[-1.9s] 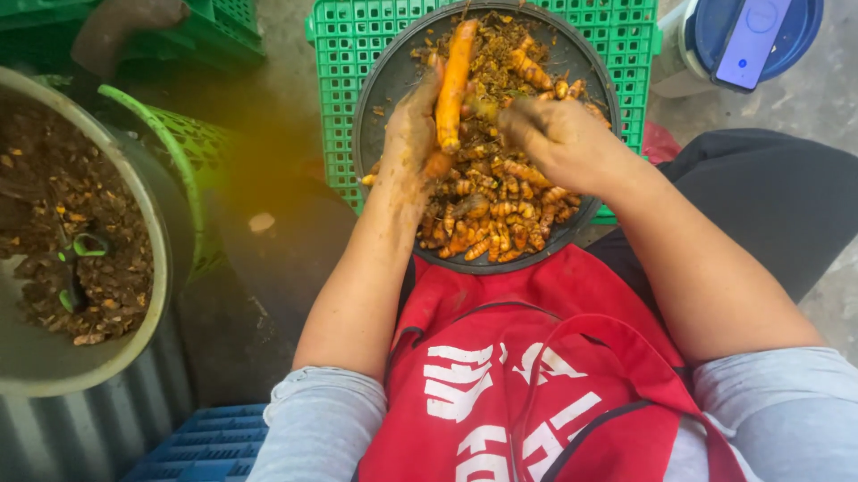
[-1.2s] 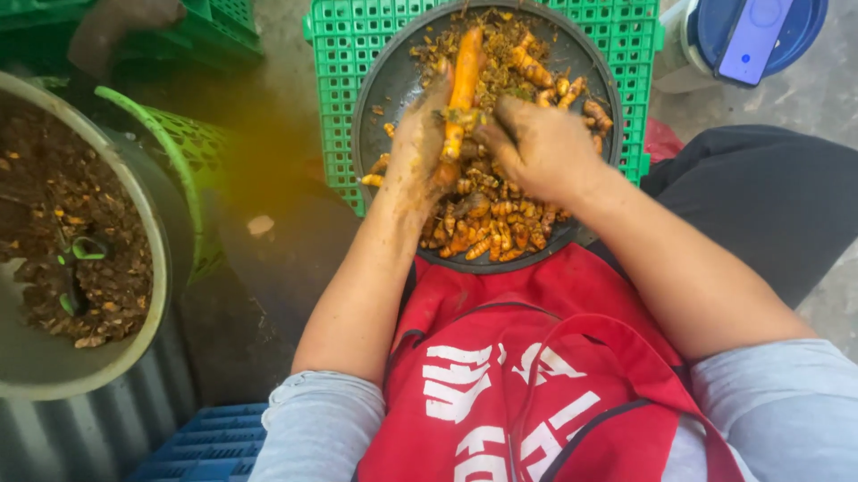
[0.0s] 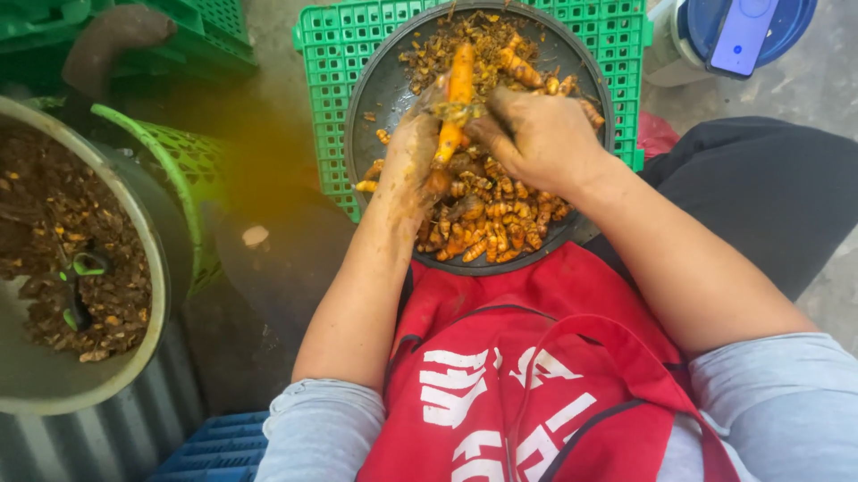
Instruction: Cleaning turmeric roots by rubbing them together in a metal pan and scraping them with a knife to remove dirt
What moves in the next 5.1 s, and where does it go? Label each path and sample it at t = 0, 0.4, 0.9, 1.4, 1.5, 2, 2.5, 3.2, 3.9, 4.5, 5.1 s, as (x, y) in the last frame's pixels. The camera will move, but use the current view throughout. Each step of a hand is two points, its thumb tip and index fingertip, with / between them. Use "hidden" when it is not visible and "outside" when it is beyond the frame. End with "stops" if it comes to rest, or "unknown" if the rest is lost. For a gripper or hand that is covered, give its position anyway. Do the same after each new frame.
long turmeric root: (457, 102) (468, 112) (467, 113) (464, 127) (476, 132) hidden hidden hidden hidden hidden hidden
small knobby turmeric root: hidden hidden hidden hidden hidden hidden hidden hidden (466, 104) (489, 109) (492, 118)
small knife: (469, 111) (489, 84) (520, 38) (479, 72) (508, 57) (527, 117) (525, 124) (515, 128) (528, 96) (500, 102) (497, 91)
left hand: (450, 87)/(459, 81) (460, 91)/(473, 91) (453, 87)/(477, 94) (471, 105)/(471, 89) (494, 109)/(490, 102) (469, 86)/(455, 66) (492, 158)/(484, 91) (426, 186)/(429, 126) (472, 120)/(477, 85) (475, 90)/(490, 61) (479, 94)/(469, 87)
right hand: (474, 125)/(508, 128) (488, 91)/(511, 103) (527, 45)/(533, 57) (486, 87)/(478, 40) (508, 73)/(504, 33) (534, 146)/(546, 136) (530, 156)/(541, 143) (542, 149)/(527, 123) (544, 115)/(550, 110) (484, 149)/(521, 114) (478, 161)/(527, 103)

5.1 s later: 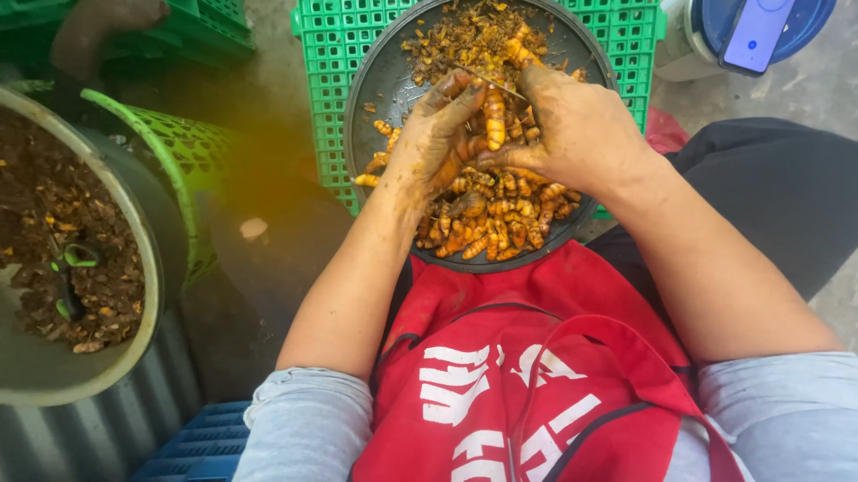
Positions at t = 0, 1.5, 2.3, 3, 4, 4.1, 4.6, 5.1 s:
small knobby turmeric root: (495, 116) (479, 112) (484, 121) (483, 113) (482, 109) (476, 109) (462, 103) (464, 110)
small knife: (501, 88) (478, 125) (499, 94) (496, 122) (479, 153) (477, 157) (479, 123) (486, 105)
left hand: (482, 91)/(472, 83) (478, 85)/(473, 82) (482, 89)/(474, 83) (474, 90)/(490, 79) (473, 86)/(487, 70) (471, 82)/(482, 68) (455, 74)/(463, 76) (457, 77)/(462, 74)
right hand: (480, 161)/(532, 102) (466, 157)/(514, 129) (460, 178)/(513, 130) (473, 162)/(520, 124) (472, 160)/(515, 133) (468, 179)/(498, 151) (482, 135)/(493, 53) (483, 122)/(487, 50)

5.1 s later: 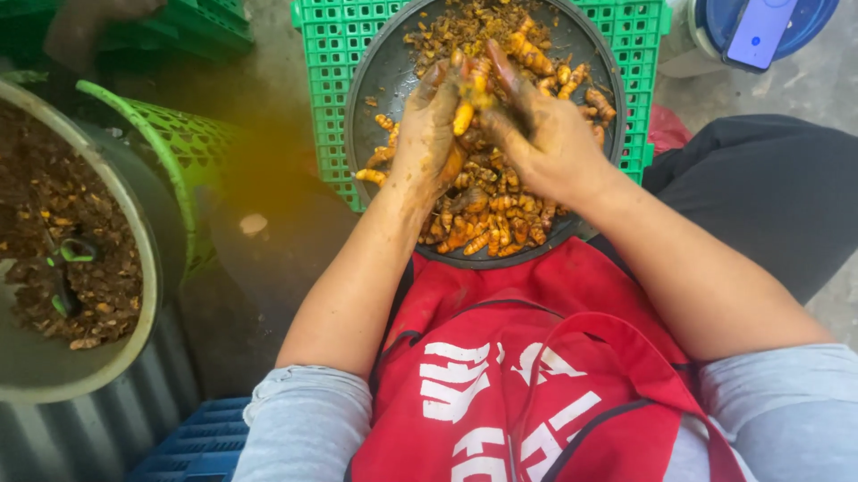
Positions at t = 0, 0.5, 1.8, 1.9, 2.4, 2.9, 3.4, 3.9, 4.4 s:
small knobby turmeric root: (468, 104) (474, 106) (476, 101) (472, 102) (470, 102) (465, 98) (471, 89) (467, 95) (485, 87)
small knife: (491, 99) (503, 84) (505, 65) (498, 66) (492, 68) (493, 68) (524, 53) (512, 68) (505, 81)
left hand: (461, 70)/(466, 67) (459, 66)/(483, 77) (470, 71)/(475, 76) (468, 69)/(472, 76) (470, 77)/(477, 72) (462, 68)/(467, 73) (471, 64)/(477, 63) (465, 67)/(482, 74) (477, 78)/(484, 86)
right hand: (488, 116)/(493, 43) (491, 108)/(503, 26) (498, 89)/(491, 42) (497, 91)/(493, 35) (494, 91)/(483, 48) (497, 91)/(481, 44) (519, 72)/(519, 64) (516, 83)/(533, 83) (482, 113)/(521, 99)

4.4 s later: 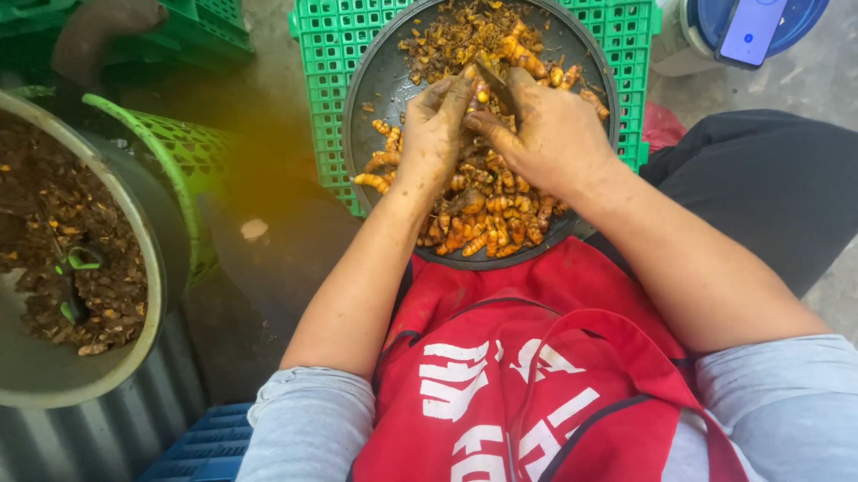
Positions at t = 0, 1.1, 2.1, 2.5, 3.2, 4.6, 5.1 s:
small knobby turmeric root: (477, 91) (483, 90) (486, 97) (493, 89) (485, 86) (470, 92) (455, 104)
small knife: (496, 84) (499, 83) (506, 84) (508, 70) (502, 74) (490, 92) (481, 97)
left hand: (469, 82)/(477, 90) (474, 80)/(478, 107) (465, 99)/(461, 47) (477, 79)/(489, 82) (467, 75)/(482, 74) (461, 81)/(472, 82) (449, 73)/(468, 75)
right hand: (474, 117)/(513, 101) (486, 126)/(516, 67) (485, 129)/(515, 96) (482, 112)/(513, 84) (478, 107)/(505, 62) (475, 116)/(505, 112) (463, 129)/(489, 110)

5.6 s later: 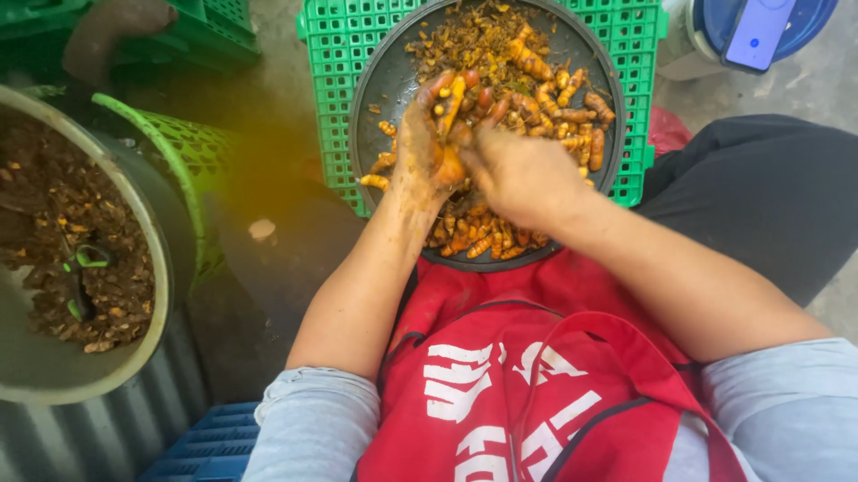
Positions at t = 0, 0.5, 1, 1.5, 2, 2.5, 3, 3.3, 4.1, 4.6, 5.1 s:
small knobby turmeric root: (450, 104) (451, 105) (452, 106) (459, 99) (457, 103) (454, 102) (451, 114) (455, 113) (455, 121) (456, 123) (453, 114)
small knife: (472, 122) (471, 121) (477, 110) (485, 114) (475, 125) (487, 112) (475, 107) (477, 106) (483, 117) (489, 131) (489, 110)
left hand: (448, 78)/(459, 80) (450, 74)/(465, 76) (450, 79)/(453, 76) (460, 82)/(460, 71) (443, 84)/(463, 80) (446, 60)/(468, 63) (422, 57)/(446, 70) (428, 60)/(463, 30) (449, 65)/(487, 32) (453, 70)/(491, 34) (440, 55)/(468, 17)
right hand: (463, 158)/(481, 140) (462, 145)/(491, 147) (481, 127)/(507, 128) (485, 127)/(502, 115) (472, 143)/(484, 146) (494, 130)/(510, 123) (478, 125)/(489, 114) (480, 125)/(493, 124) (482, 130)/(500, 140) (483, 149)/(512, 158) (471, 143)/(501, 117)

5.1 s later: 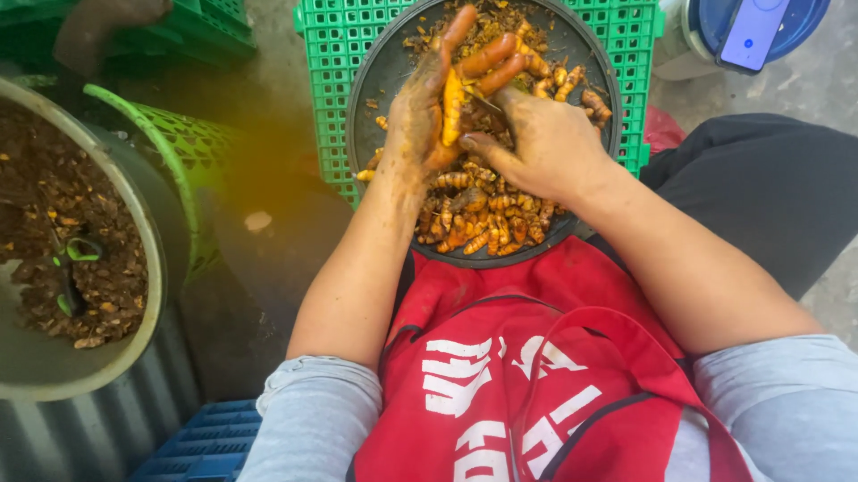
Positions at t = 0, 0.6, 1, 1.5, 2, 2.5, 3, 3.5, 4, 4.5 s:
small knife: (488, 104) (490, 106) (483, 99) (474, 109) (468, 114) (459, 129) (461, 120) (473, 112) stops
left hand: (440, 49)/(468, 11) (447, 59)/(470, 15) (456, 69)/(456, 6) (454, 64)/(458, 14) (426, 68)/(452, 23) (431, 54)/(459, 31) (433, 53)/(463, 25) (430, 49)/(452, 12) (427, 63)/(437, 20) (428, 56)/(468, 29)
right hand: (470, 138)/(500, 112) (483, 122)/(504, 119) (490, 113)/(499, 136) (480, 115)/(497, 126) (479, 124)/(492, 142) (463, 141)/(465, 141) (464, 136)/(479, 149) (479, 123)/(494, 144) (472, 116)/(482, 153) (479, 119)/(493, 131)

